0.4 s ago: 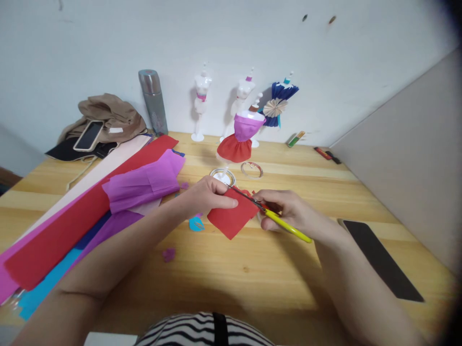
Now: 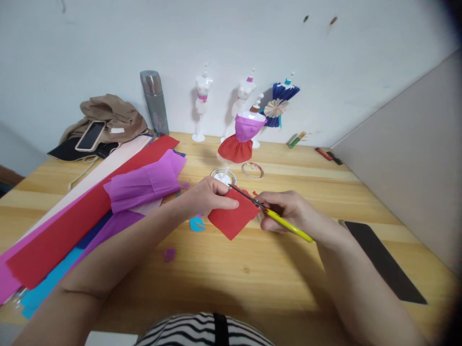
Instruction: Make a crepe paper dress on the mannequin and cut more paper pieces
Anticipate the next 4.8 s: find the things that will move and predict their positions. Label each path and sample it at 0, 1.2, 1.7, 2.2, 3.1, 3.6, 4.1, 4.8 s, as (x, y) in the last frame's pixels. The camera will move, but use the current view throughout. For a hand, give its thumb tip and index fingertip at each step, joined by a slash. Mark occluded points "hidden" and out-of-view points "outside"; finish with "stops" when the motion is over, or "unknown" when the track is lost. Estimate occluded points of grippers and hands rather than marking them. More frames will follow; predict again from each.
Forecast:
small folded red crepe paper piece: (233, 215) (208, 182) (209, 182) (212, 183) (225, 183) (225, 172) (235, 178) (230, 171)
scissors with red and yellow handles: (267, 210) (231, 255) stops
blue paper leaf cutout: hidden (222, 219) (222, 219) (222, 219) (222, 219) (222, 219) (222, 219) (212, 214)
thin red paper scraps: hidden (232, 214) (255, 218) stops
left hand: (241, 208)/(235, 213) (210, 174)/(208, 179) (210, 175)/(212, 178) (216, 177)/(208, 177) (226, 169)/(225, 177) (226, 171)/(222, 174) (233, 177)/(232, 180) (226, 169)/(227, 171)
right hand: (253, 223)/(258, 219) (234, 207)/(229, 210) (262, 201)/(258, 204) (255, 189)/(248, 184) (230, 178)/(234, 178) (285, 190)/(289, 197) (281, 203)/(279, 209) (219, 213)/(216, 217)

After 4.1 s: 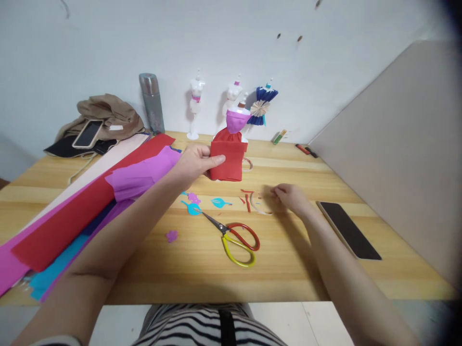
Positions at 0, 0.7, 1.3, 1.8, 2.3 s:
small folded red crepe paper piece: (227, 161) (223, 154) stops
blue paper leaf cutout: (219, 203) (209, 198) (199, 197) stops
left hand: (226, 159)/(225, 163) (220, 153)/(221, 155) stops
right hand: (268, 189)/(266, 195) (215, 200)/(212, 204) (233, 207)/(234, 218) (249, 226)/(246, 228) (240, 231)/(244, 237)

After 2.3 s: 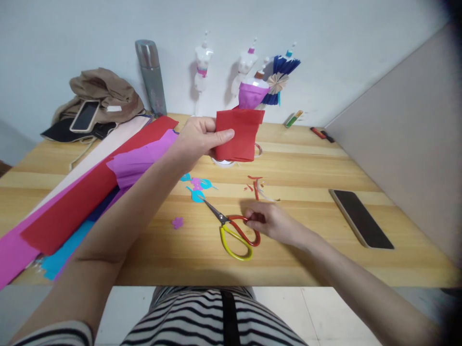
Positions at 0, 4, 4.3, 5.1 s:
small folded red crepe paper piece: (237, 136) (231, 163) (239, 166) (218, 179)
left hand: (232, 133)/(233, 137) (231, 162)/(230, 166) (237, 164)/(238, 169) (220, 188)/(218, 183)

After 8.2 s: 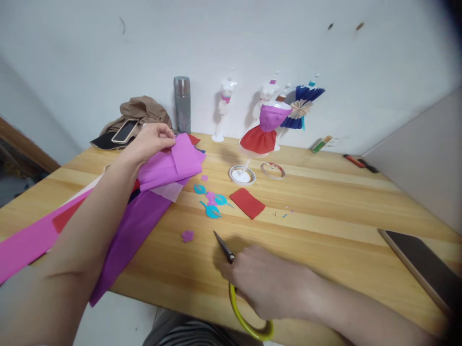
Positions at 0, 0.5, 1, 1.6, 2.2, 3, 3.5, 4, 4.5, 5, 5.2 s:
light purple crepe paper sheet: (170, 165) (172, 169) (182, 185) (181, 188) (147, 132) (160, 153) (144, 178) (143, 177) (144, 180) (137, 176) (137, 176)
mini mannequin in purple and red dress: (266, 130) (266, 130) (266, 130) (266, 130) (266, 130) (266, 130) (266, 130) (266, 130) (266, 130) (269, 120) (285, 109)
left hand: (176, 145)/(175, 141) (175, 156)/(187, 143) (192, 174)/(205, 167) (197, 175)/(194, 173) (127, 102)/(121, 103) (133, 112)/(132, 102) (133, 138)/(135, 136) (136, 139)/(138, 138) (147, 137)/(147, 132) unknown
right hand: (246, 287)/(236, 285) (229, 260)/(229, 263) (202, 176)/(202, 163) (203, 178)/(203, 167) (208, 181)/(209, 156) (203, 179)/(206, 179) (273, 190)/(271, 191) (302, 176)/(294, 176) (262, 182)/(258, 181) (243, 162)/(244, 167) (252, 155)/(251, 160)

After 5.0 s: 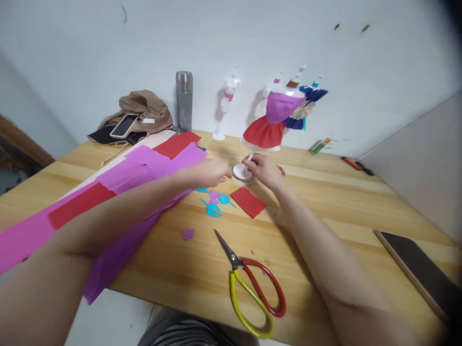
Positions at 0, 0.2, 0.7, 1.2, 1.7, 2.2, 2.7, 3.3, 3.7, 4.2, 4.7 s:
mini mannequin in purple and red dress: (272, 120) (289, 110) (267, 123) (280, 125) (271, 128) stops
white tape roll: (243, 174) (245, 176) (230, 181) (231, 184) (239, 191) (221, 174) (215, 155) (209, 150) (215, 146) (219, 141) (226, 138)
right hand: (244, 162)/(244, 167) (253, 155)/(252, 160) (246, 164)/(246, 169) (250, 162)/(249, 167) (244, 166)/(243, 169) (245, 177)/(246, 174) (230, 176)/(228, 157) (238, 164)/(237, 161) (236, 160)/(240, 166) (242, 148)/(247, 156) (246, 146)/(251, 154)

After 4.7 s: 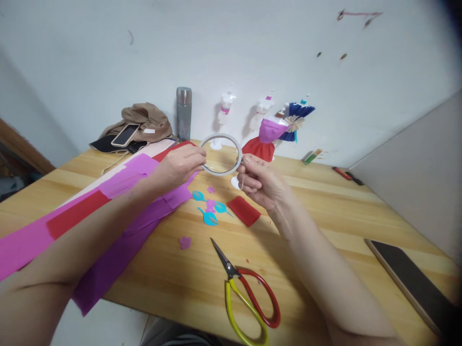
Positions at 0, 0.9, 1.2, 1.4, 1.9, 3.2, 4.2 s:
white tape roll: (221, 155) (234, 178) (230, 181) (224, 175) (220, 164) (227, 190) (230, 181)
left hand: (204, 164)/(205, 168) (216, 188)/(210, 185) (213, 189)/(209, 183) (207, 184)/(205, 178) (205, 177)/(200, 170) (216, 183)/(213, 185) (219, 183)/(210, 185)
right hand: (241, 158)/(246, 165) (262, 166)/(251, 162) (249, 174)/(249, 180) (249, 164)/(249, 174) (277, 182)/(274, 174) (227, 190)/(236, 196) (226, 178)/(234, 184)

